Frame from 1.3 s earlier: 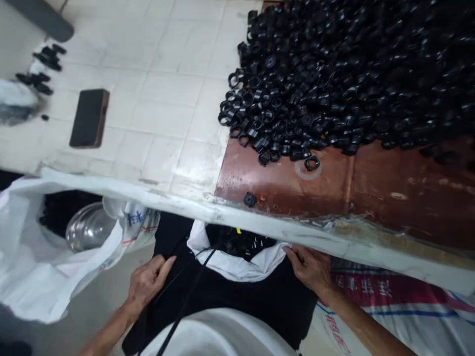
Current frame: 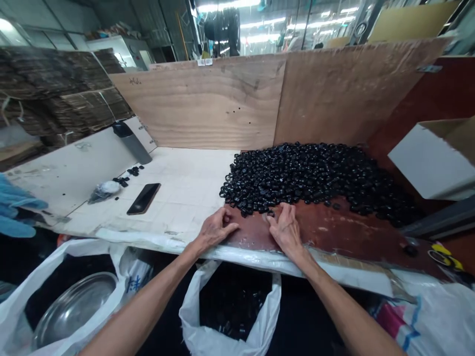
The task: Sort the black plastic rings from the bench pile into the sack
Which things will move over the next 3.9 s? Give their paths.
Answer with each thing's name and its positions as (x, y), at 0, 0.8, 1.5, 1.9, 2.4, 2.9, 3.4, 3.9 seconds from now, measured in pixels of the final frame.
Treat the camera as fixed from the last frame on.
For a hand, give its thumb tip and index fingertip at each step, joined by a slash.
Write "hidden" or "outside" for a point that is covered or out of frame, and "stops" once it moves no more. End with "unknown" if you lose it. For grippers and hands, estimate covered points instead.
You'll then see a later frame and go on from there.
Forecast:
round black plastic cap: (271, 214) (248, 220) (235, 238) (235, 228) (236, 216) (235, 220) (231, 222) (230, 223)
black plastic ring: hidden (232, 228) (226, 224) (227, 220) (229, 220) (225, 219) (227, 222) (228, 222)
left hand: (237, 224)/(232, 216) (228, 225)/(230, 218) (229, 228)/(228, 217) (229, 225)/(225, 215) (232, 225)/(229, 213) (226, 225)/(224, 227) (229, 226)/(227, 219) (230, 228)/(229, 221)
right hand: (268, 217)/(270, 209) (249, 225)/(246, 219) (243, 222)/(241, 221) (236, 247)/(228, 247) (237, 216)/(234, 213) (236, 222)/(231, 217) (235, 222)/(229, 216) (235, 222)/(230, 226)

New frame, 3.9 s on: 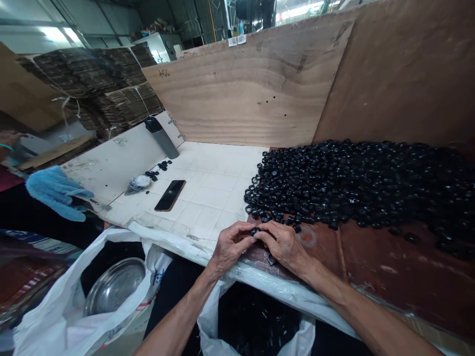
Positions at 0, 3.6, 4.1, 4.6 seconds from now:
left hand: (256, 239)/(255, 230) (253, 318)/(267, 313) (240, 233)/(241, 230) (243, 206)/(242, 199)
right hand: (261, 232)/(255, 236) outside/(301, 313) unknown

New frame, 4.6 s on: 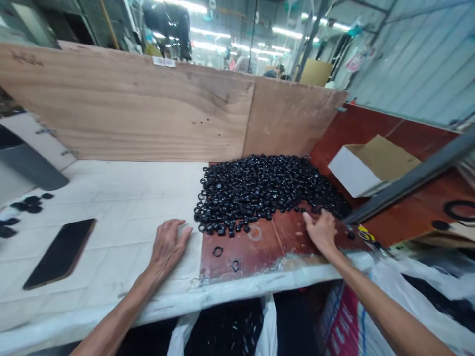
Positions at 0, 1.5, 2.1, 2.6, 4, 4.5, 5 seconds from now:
black plastic ring: hidden hidden hidden (231, 263) (232, 273) (232, 282) (232, 287)
left hand: (191, 227)/(186, 220) (238, 281)/(237, 275) (235, 267)/(239, 266) (231, 267)/(236, 260) (232, 280)/(233, 268) (232, 290)/(235, 274) (233, 296)/(233, 283)
right hand: (306, 206)/(319, 204) (258, 266)/(259, 261) (245, 263)/(240, 256) (250, 261)/(251, 264) (239, 273)/(236, 269) (241, 282)/(239, 281) (239, 292)/(233, 287)

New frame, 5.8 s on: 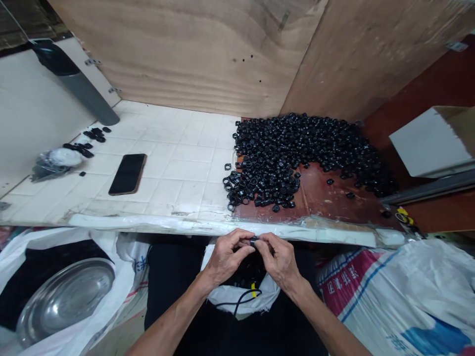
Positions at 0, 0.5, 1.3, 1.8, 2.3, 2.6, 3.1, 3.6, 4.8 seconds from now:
black plastic ring: hidden hidden hidden (234, 209) (249, 220) (250, 226) (252, 231) (251, 233) (251, 246)
left hand: (253, 247)/(255, 238) (251, 254)/(252, 243) (241, 258)/(246, 252) (239, 210)/(239, 205) (249, 225)/(249, 217) (250, 232)/(251, 225) (250, 236)/(252, 229) (250, 239)/(251, 231) (247, 252)/(252, 246)
right hand: (260, 244)/(255, 242) (259, 252)/(256, 249) (260, 249)/(261, 254) (270, 211)/(269, 210) (254, 223)/(252, 219) (255, 227)/(255, 234) (258, 234)/(253, 230) (258, 237)/(253, 237) (256, 247)/(253, 251)

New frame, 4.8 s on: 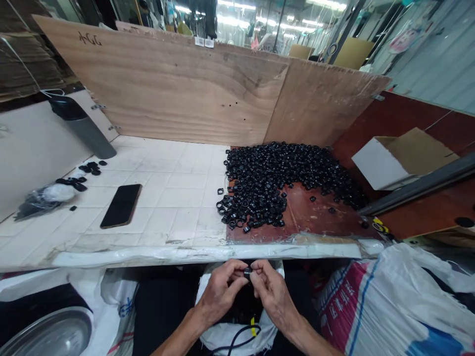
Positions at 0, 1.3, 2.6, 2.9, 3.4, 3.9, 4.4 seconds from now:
left hand: (244, 278)/(249, 271) (241, 241)/(243, 231) (241, 238)/(245, 231) (243, 239)/(245, 232) (247, 236)/(246, 229) stops
right hand: (252, 272)/(251, 277) (260, 232)/(255, 228) (255, 238)/(254, 238) (254, 237)/(253, 236) (252, 237)/(250, 230) (255, 234)/(250, 236) (254, 236)/(251, 234)

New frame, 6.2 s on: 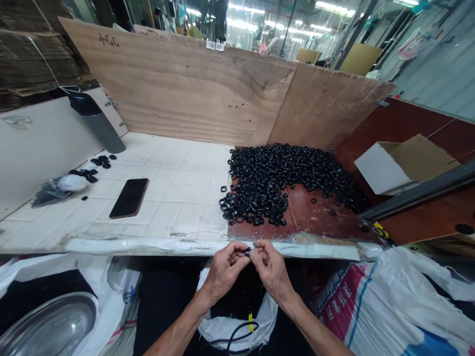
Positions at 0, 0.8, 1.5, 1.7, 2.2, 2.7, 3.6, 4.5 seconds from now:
black plastic ring: hidden hidden (229, 219) (232, 223) (244, 235) (242, 240) (242, 240) (243, 245)
left hand: (247, 258)/(248, 251) (240, 272)/(252, 271) (230, 223)/(233, 222) (231, 230)/(235, 229) (239, 242)/(242, 235) (240, 245)/(243, 236) (240, 245)/(243, 237) (242, 249)/(244, 242)
right hand: (253, 252)/(251, 254) (249, 262)/(254, 269) (256, 226)/(254, 222) (255, 228)/(254, 225) (247, 239)/(247, 232) (247, 241)/(244, 238) (248, 241)/(244, 237) (249, 242)/(247, 246)

